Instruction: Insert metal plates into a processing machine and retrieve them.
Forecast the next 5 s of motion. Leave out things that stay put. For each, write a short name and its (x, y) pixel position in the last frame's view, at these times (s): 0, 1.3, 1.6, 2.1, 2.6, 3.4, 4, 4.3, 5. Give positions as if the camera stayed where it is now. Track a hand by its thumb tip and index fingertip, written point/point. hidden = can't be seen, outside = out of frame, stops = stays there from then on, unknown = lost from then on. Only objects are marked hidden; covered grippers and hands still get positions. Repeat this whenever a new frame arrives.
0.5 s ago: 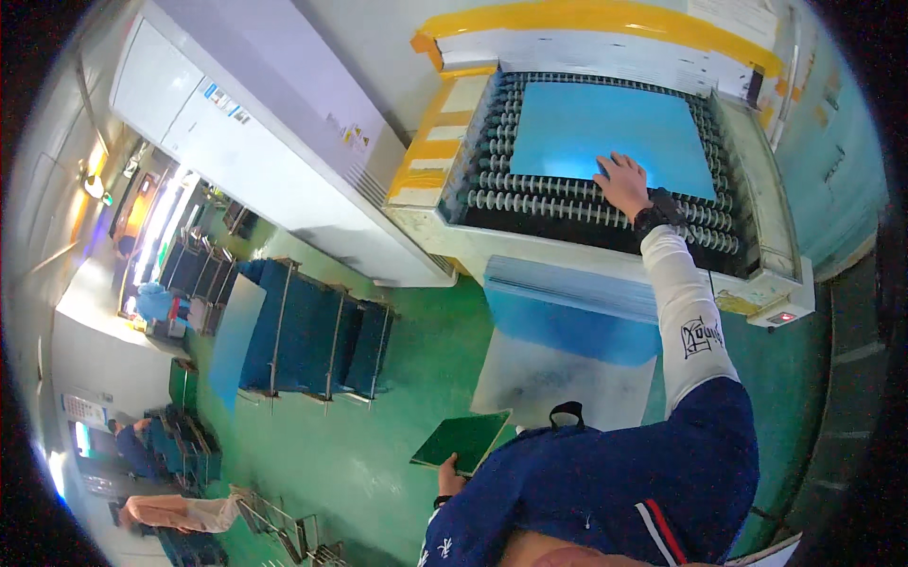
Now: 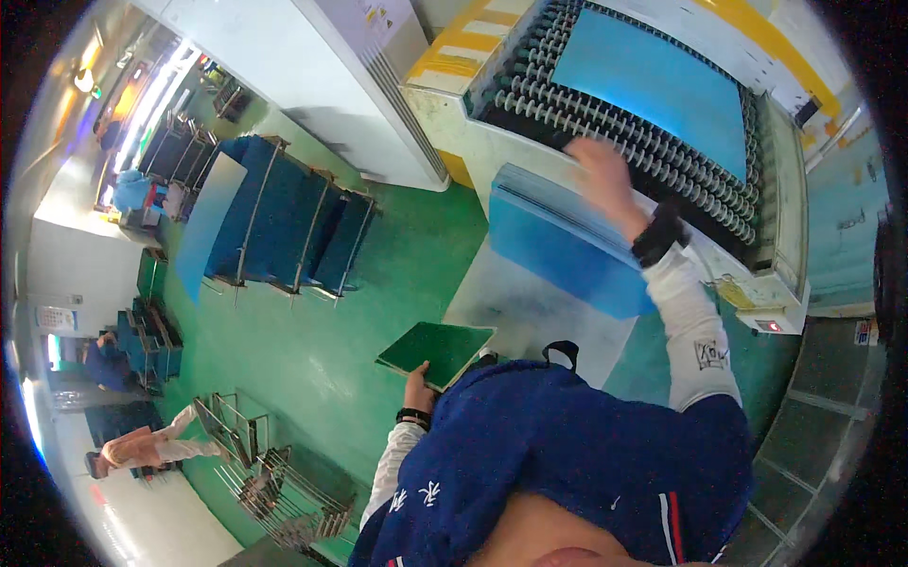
green circuit boards: (434, 352) (425, 353) (422, 350) (432, 336) (444, 329) stops
blue metal plate: (565, 259) (565, 259) (565, 259) (565, 259) (565, 259) (574, 276) (571, 274) (578, 274) (570, 284)
left hand: (426, 363)/(433, 361) (421, 366)/(428, 364) (415, 362)/(423, 358) (425, 361)/(426, 347) (430, 336)/(441, 339) (429, 339)/(436, 339) (427, 351)/(431, 342) (433, 358)/(435, 343) (433, 366)/(437, 346)
right hand: (575, 172)/(576, 150) (511, 208)/(499, 187) (512, 230)/(505, 213) (541, 253)/(540, 230) (587, 272)/(589, 253) (584, 269)/(584, 260) (577, 279)/(578, 269) (588, 280)/(587, 269) (575, 283)/(581, 284)

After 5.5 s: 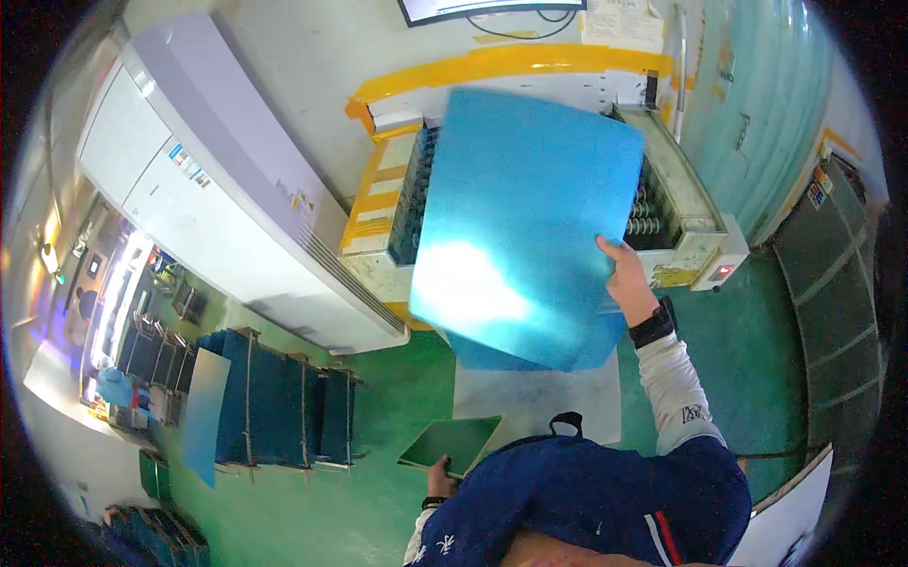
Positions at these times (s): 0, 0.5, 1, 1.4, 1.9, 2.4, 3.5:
green circuit boards: (451, 444) (446, 453) (445, 457) (443, 466) (421, 461) (392, 412) (496, 330)
blue metal plate: (525, 227) (545, 192) (540, 176) (536, 173) (535, 160) (533, 152) (533, 152)
left hand: (454, 467)/(454, 458) (452, 481)/(448, 468) (440, 474)/(450, 471) (441, 481)/(451, 476) (432, 483)/(431, 476) (405, 450)/(407, 441) (467, 373)/(469, 361)
right hand: (598, 249)/(598, 239) (561, 233)/(562, 232) (557, 210)/(552, 217) (548, 203)/(552, 189) (549, 193)/(552, 177) (512, 303)/(508, 302) (673, 336)/(663, 343)

